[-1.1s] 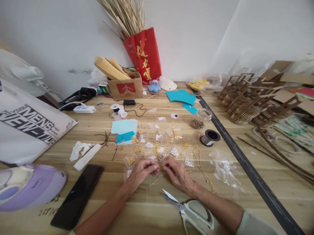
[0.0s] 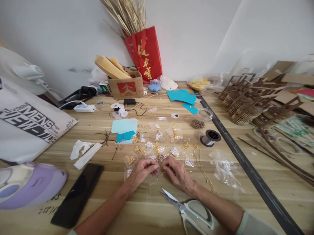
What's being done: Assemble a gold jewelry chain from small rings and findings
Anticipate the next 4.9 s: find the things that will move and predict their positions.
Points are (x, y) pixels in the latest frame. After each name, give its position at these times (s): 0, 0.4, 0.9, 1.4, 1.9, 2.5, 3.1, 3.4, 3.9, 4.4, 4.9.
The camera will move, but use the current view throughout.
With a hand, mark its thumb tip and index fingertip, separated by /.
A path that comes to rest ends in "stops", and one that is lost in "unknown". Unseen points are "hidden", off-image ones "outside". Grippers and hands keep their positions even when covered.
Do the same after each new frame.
left hand: (160, 166)/(159, 171) (161, 166)/(160, 172) (161, 166)/(160, 173) (161, 167)/(160, 173) (162, 168)/(160, 173) (162, 168)/(160, 173) (160, 167)/(159, 172) (158, 169)/(159, 172) (158, 168)/(161, 169) (158, 171)/(161, 173) (158, 173)/(161, 174)

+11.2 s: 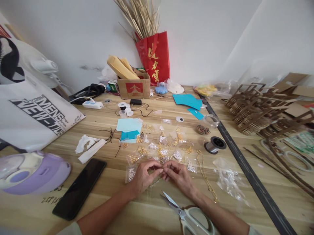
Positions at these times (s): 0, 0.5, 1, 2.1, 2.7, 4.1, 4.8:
thin gold beaded chain: (158, 181) (158, 181) (158, 181) (159, 175) (161, 175) (167, 175) (157, 180)
left hand: (163, 169)/(163, 171) (162, 169)/(160, 176) (160, 168)/(159, 175) (158, 165)/(155, 172) (160, 168)/(158, 174) (150, 182)/(149, 188) (152, 179)/(154, 182)
right hand: (163, 168)/(162, 172) (162, 169)/(162, 174) (163, 169)/(162, 173) (167, 172)/(164, 173) (169, 174)/(169, 181) (194, 163)/(194, 168) (159, 178)/(162, 182)

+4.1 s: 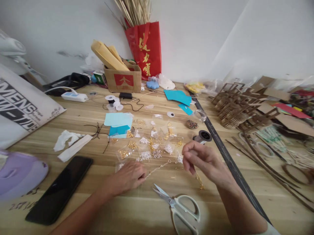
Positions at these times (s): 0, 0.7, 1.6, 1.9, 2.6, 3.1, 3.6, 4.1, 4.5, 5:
thin gold beaded chain: (158, 168) (148, 174) (148, 171) (149, 173) (152, 168) stops
left hand: (141, 176)/(140, 182) (143, 173)/(144, 176) (145, 172)/(146, 173) (145, 172)/(147, 172) (145, 170)/(147, 171) (145, 170)/(148, 171) (144, 170)/(147, 172) (148, 170)/(148, 170) stops
right hand: (185, 154)/(185, 159) (150, 172)/(153, 175) (153, 174)/(152, 178) (155, 172)/(154, 174) (165, 169)/(160, 167) (158, 168)/(158, 171) (152, 173)/(151, 177) (152, 174)/(151, 178) (152, 174)/(151, 178) (153, 171)/(152, 176)

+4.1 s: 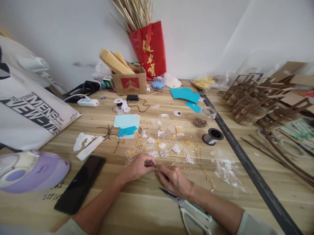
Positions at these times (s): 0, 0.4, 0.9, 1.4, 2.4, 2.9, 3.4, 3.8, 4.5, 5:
right hand: (160, 173)/(159, 177) (160, 173)/(158, 177) (160, 170)/(160, 175) (161, 168)/(158, 169) (161, 171)/(157, 168) (161, 170)/(157, 167) (161, 169)/(157, 169) stops

